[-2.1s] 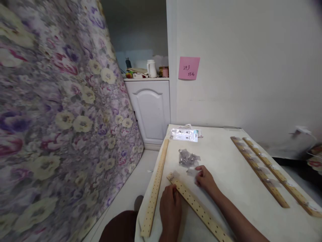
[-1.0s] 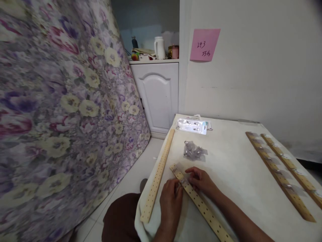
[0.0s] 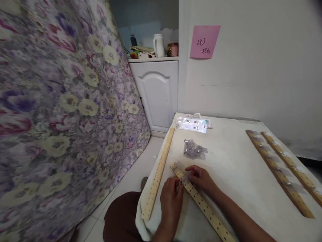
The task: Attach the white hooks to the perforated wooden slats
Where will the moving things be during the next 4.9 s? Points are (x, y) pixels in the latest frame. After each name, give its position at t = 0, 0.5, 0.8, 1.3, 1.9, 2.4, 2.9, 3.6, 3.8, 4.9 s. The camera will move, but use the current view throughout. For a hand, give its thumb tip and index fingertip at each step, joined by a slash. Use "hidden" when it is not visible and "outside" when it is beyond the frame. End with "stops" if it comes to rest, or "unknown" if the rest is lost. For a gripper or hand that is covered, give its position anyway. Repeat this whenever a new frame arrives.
right hand: (190, 178)/(187, 172) (190, 178)/(186, 173) (190, 179)/(186, 173) (190, 179)/(186, 173) (189, 179)/(186, 173) (187, 180)/(186, 173) (187, 180)/(186, 173) (187, 180)/(185, 171) (190, 178)/(188, 170) (222, 234)/(221, 227)

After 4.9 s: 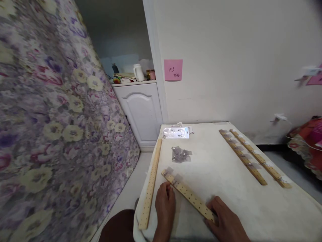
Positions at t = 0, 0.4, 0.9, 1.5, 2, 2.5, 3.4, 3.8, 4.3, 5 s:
perforated wooden slat: (192, 198) (189, 191) (192, 193) stops
translucent adhesive hook: (177, 179) (175, 172) stops
translucent adhesive hook: hidden hidden (187, 158) (187, 157) (192, 165) (185, 180) (182, 178) stops
left hand: (171, 188)/(171, 185) (171, 188)/(171, 185) (171, 188)/(171, 185) (172, 189)/(172, 185) (172, 188)/(172, 184) (173, 190)/(174, 185) (175, 191)/(179, 183) stops
right hand: (210, 219)/(210, 214) (204, 207)/(203, 203) (199, 182)/(198, 182) (190, 162)/(189, 157) (198, 169)/(197, 164) (190, 183)/(185, 176) stops

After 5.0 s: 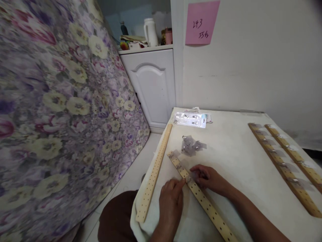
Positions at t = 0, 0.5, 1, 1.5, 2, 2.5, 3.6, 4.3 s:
translucent adhesive hook: (202, 146) (202, 146) (202, 146) (202, 146) (202, 146) (202, 146) (206, 149) (207, 158)
left hand: (178, 190)/(187, 181) (178, 190)/(186, 181) (178, 190)/(186, 181) (178, 191)/(186, 181) (178, 190)/(186, 181) (178, 190)/(187, 181) (178, 185)/(181, 176) (178, 183)/(178, 174)
right hand: (198, 182)/(191, 173) (199, 182)/(191, 174) (198, 183)/(191, 173) (198, 183)/(191, 174) (197, 181)/(191, 173) (193, 178)/(191, 172) (210, 152)/(209, 149) (212, 167)/(211, 159)

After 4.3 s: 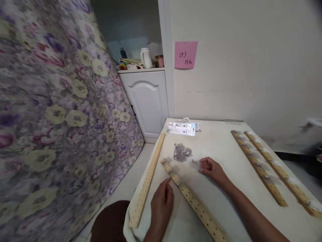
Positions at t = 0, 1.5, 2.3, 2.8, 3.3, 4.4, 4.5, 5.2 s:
translucent adhesive hook: (196, 163) (192, 195) stops
left hand: (170, 187)/(170, 179) (181, 216)/(189, 200) (181, 217)/(189, 200) (182, 217)/(189, 199) (182, 217)/(190, 200) (179, 216)/(185, 200) (179, 216)/(185, 201) unknown
right hand: (200, 170)/(200, 164) (199, 195)/(195, 190) (199, 194)/(195, 190) (199, 194)/(196, 190) (195, 194)/(195, 189) (200, 189)/(200, 189) (201, 189)/(201, 189) (190, 151)/(191, 151)

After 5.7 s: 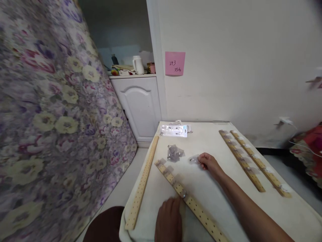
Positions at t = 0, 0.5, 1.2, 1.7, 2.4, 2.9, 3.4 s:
translucent adhesive hook: (194, 159) (197, 201) (201, 207) stops
left hand: (173, 213)/(179, 200) (179, 217)/(184, 208) (187, 229)/(195, 210) stops
right hand: (198, 159)/(200, 160) (201, 199)/(199, 194) (205, 204)/(202, 199) (205, 204)/(203, 200) (205, 203)/(202, 199) (206, 204)/(202, 199) (201, 204)/(202, 200)

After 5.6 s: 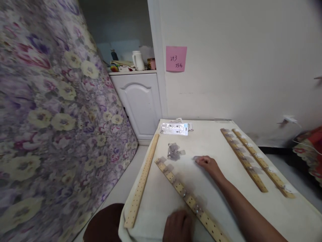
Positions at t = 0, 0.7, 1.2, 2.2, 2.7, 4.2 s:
translucent adhesive hook: (197, 159) (215, 214) (216, 231) (219, 229) stops
right hand: (197, 160)/(198, 163) (217, 221)/(219, 227) (221, 223)/(219, 217) (223, 219)/(222, 222) (223, 218)/(222, 220) (218, 223)/(217, 214)

